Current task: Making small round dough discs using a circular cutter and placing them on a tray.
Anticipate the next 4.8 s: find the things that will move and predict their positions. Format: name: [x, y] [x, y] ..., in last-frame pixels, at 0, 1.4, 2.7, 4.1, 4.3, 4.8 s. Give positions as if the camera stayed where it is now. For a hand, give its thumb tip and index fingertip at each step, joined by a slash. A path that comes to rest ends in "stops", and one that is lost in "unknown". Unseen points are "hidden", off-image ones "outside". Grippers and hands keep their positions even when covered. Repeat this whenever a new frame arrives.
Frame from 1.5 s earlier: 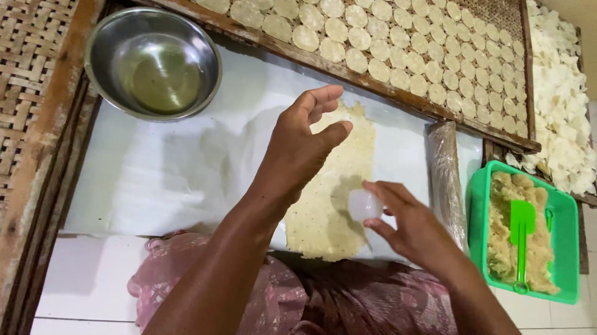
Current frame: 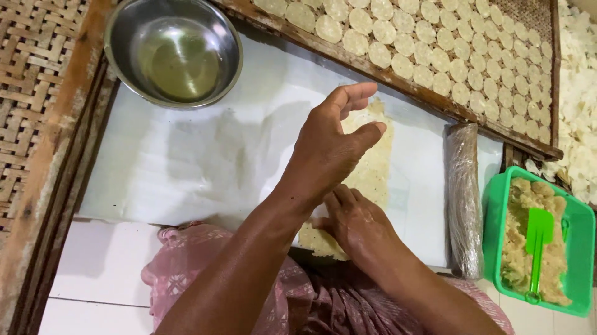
small translucent round cutter: [320, 213] [351, 210] [344, 208] [427, 194] [406, 202] [379, 203]
right hand: [316, 224]/[324, 196] [357, 234]/[350, 192] [335, 231]/[351, 181] [423, 213]/[423, 176] [402, 224]/[397, 184] [384, 226]/[370, 190]

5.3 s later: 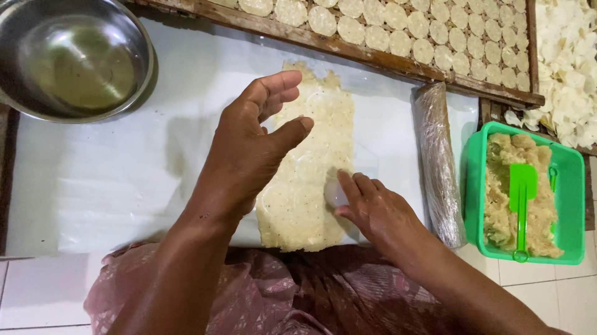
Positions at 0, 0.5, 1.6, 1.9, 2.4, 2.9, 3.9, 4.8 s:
small translucent round cutter: [337, 192] [335, 191] [348, 209] [402, 182] stops
small ragged dough scrap: hidden hidden hidden hidden [314, 92] [300, 99] [365, 116] [403, 141]
left hand: [310, 129]/[301, 83] [309, 129]/[304, 84] [291, 138]/[302, 87] [282, 133]/[285, 79] [286, 128]/[283, 77] [285, 133]/[289, 87] [293, 139]/[293, 92] [295, 141]/[294, 92]
right hand: [337, 213]/[343, 172] [331, 212]/[343, 173] [345, 225]/[344, 195] [396, 207]/[392, 171] [330, 106]/[330, 101] [306, 99]/[295, 95] [380, 122]/[377, 111] [406, 139]/[408, 136]

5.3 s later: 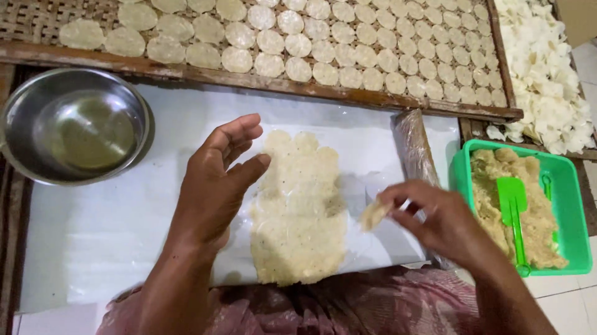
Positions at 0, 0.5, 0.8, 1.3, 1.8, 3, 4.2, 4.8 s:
small ragged dough scrap: [375, 214] [377, 239] [378, 235] [393, 245] stops
left hand: [265, 165]/[258, 123] [261, 167]/[256, 124] [247, 168]/[250, 126] [240, 173]/[253, 143] [269, 179]/[258, 150] [237, 160]/[234, 151] [247, 183]/[249, 189] [253, 187]/[250, 186]
right hand: [391, 216]/[385, 203] [391, 234]/[380, 220] [404, 227]/[386, 214] [412, 214]/[394, 204] [400, 218]/[390, 204] [400, 224]/[392, 209] [395, 227]/[385, 211] [398, 226]/[384, 213]

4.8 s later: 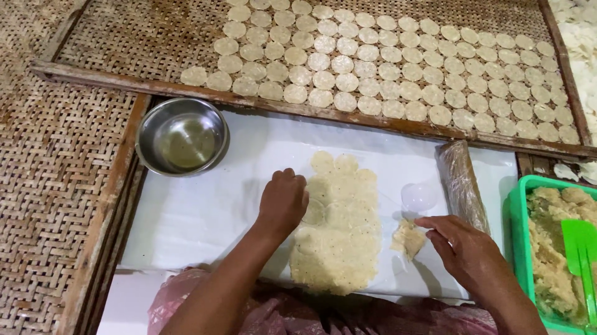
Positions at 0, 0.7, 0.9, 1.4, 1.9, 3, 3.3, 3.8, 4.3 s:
left hand: [302, 195]/[300, 193] [299, 186]/[302, 193] [286, 179]/[291, 181] [307, 193]/[306, 171] [367, 231]/[365, 196] [264, 147]/[279, 149] [211, 151]/[196, 167] [263, 132]/[295, 140] [382, 179]/[374, 165]
right hand: [433, 237]/[420, 224] [432, 240]/[422, 225] [431, 239]/[422, 224] [409, 229]/[399, 214] [379, 229]/[376, 226] [445, 236]/[424, 225] [456, 226]/[440, 209] [404, 195]/[400, 169] [379, 168]/[359, 161]

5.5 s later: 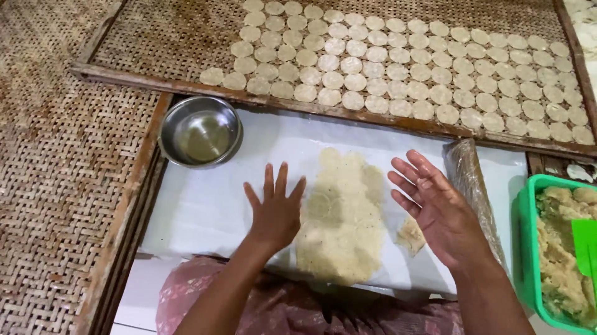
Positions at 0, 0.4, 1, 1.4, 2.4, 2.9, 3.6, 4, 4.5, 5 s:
larger folded dough scrap: hidden hidden hidden hidden hidden [325, 259] [321, 256] [329, 257] [333, 261] [365, 269]
left hand: [291, 212]/[299, 180] [283, 228]/[297, 202] [299, 225]/[300, 224] [296, 226]/[300, 216] [290, 243]/[286, 241] [297, 259]/[296, 251] [312, 274]/[306, 267] [302, 265]/[307, 248] [320, 272]/[324, 274] [321, 271]/[326, 269]
right hand: [425, 185]/[409, 156] [414, 193]/[399, 163] [409, 194]/[397, 166] [408, 193]/[398, 167] [399, 201]/[394, 170] [360, 255]/[349, 221] [307, 266]/[306, 245] [350, 269]/[342, 252] [333, 276]/[336, 255] [377, 293]/[382, 273]

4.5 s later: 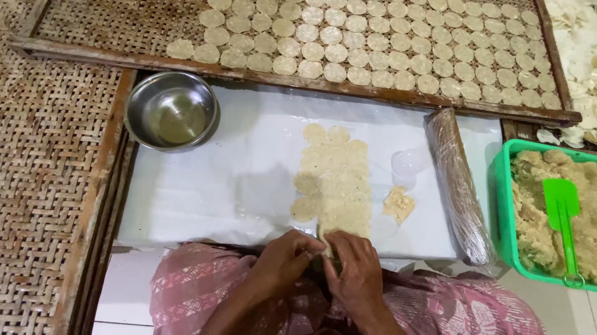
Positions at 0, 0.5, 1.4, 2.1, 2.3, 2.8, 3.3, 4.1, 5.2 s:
larger folded dough scrap: [327, 242] [358, 247] [479, 191] [412, 185] [411, 191] stops
left hand: [314, 253]/[318, 254] [314, 252]/[318, 250] [309, 196]/[314, 191] [301, 156]/[310, 146] [298, 155]/[307, 144] [290, 146]/[300, 134] [292, 152]/[303, 139] [297, 152]/[307, 141] [300, 151]/[309, 140]
right hand: [326, 256]/[329, 235] [369, 269]/[373, 250] [500, 215]/[504, 196] [433, 188]/[428, 167] [426, 194]/[429, 191] [366, 195]/[354, 189] [322, 203]/[313, 205] [316, 206]/[318, 198] [383, 205]/[370, 197]

